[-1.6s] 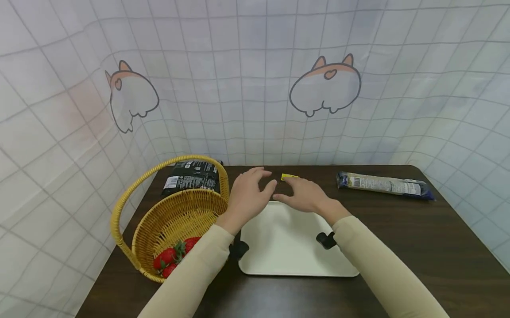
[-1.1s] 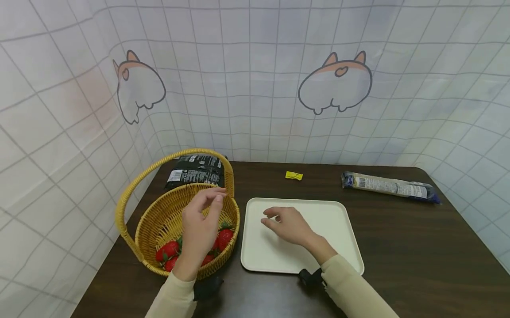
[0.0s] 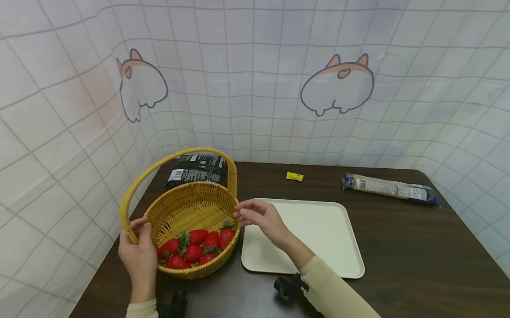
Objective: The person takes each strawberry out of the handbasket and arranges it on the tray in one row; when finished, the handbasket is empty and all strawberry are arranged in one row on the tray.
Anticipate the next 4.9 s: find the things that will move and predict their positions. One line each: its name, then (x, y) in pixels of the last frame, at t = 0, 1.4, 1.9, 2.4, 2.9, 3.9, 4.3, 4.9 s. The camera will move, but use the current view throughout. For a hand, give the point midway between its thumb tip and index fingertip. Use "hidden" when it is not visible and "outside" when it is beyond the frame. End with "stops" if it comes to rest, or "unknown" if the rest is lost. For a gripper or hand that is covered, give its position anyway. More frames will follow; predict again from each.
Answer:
red strawberry: (211, 241) (211, 241) (211, 241) (216, 237) (210, 213) (260, 202) (273, 203) (273, 213)
right hand: (238, 208) (211, 229) (217, 239) (215, 238) (205, 209) (253, 194) (269, 196) (268, 205)

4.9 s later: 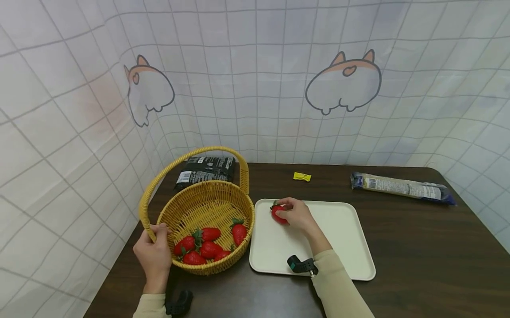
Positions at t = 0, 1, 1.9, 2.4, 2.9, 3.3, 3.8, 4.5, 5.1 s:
red strawberry: (280, 214) (265, 219) stops
right hand: (275, 206) (265, 213) (269, 200) (253, 195) (213, 221) (201, 234) (208, 242) (208, 249) (207, 254)

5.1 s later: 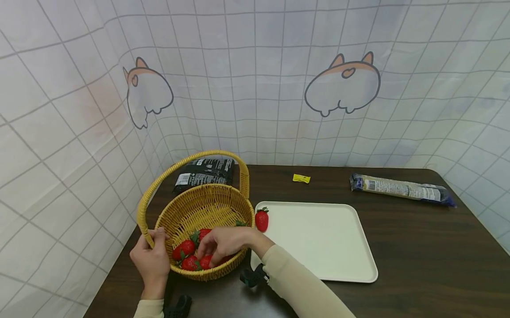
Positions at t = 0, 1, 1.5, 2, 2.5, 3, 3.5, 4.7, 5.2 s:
red strawberry: (207, 261) (206, 239) (221, 224) (252, 214) (285, 209) (287, 216) (282, 219) (275, 220) (275, 220)
right hand: (206, 257) (203, 229) (220, 215) (250, 206) (281, 202) (282, 209) (279, 211) (274, 213) (274, 213)

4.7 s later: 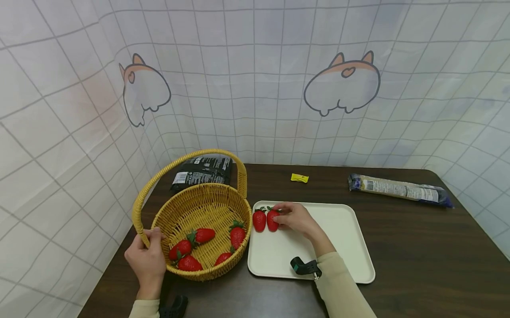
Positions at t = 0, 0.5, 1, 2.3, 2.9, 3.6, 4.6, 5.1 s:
red strawberry: (189, 264) (189, 264) (189, 264) (189, 264) (189, 264) (189, 264) (190, 256) (213, 235)
right hand: (272, 213) (272, 213) (280, 207) (211, 228) (199, 246) (190, 258) (189, 250) (211, 227)

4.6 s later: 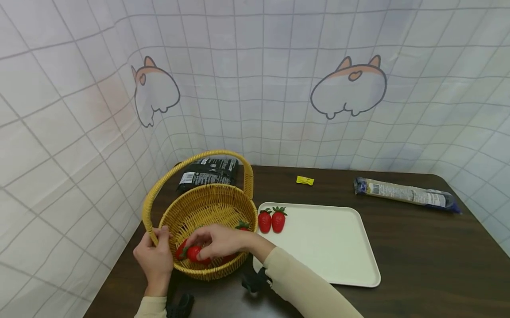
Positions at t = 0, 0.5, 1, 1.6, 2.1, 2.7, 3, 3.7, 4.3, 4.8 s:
red strawberry: (197, 254) (219, 235) (246, 225) (281, 205) (302, 202) (315, 211) (312, 218) (302, 221) (295, 221) (292, 222)
right hand: (195, 249) (218, 226) (243, 217) (276, 200) (297, 197) (310, 204) (306, 209) (297, 213) (292, 212) (289, 213)

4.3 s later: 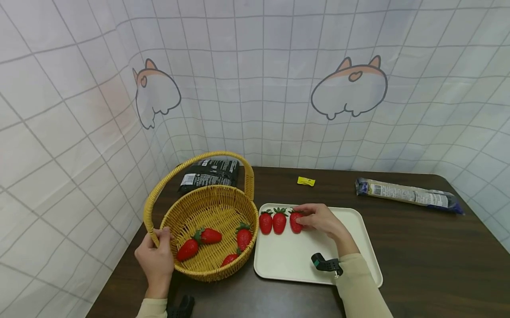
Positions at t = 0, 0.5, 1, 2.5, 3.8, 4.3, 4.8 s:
red strawberry: (229, 260) (229, 260) (229, 260) (229, 260) (220, 260) (215, 248) (231, 232)
right hand: (293, 213) (291, 214) (298, 210) (216, 240) (221, 259) (216, 244) (233, 226)

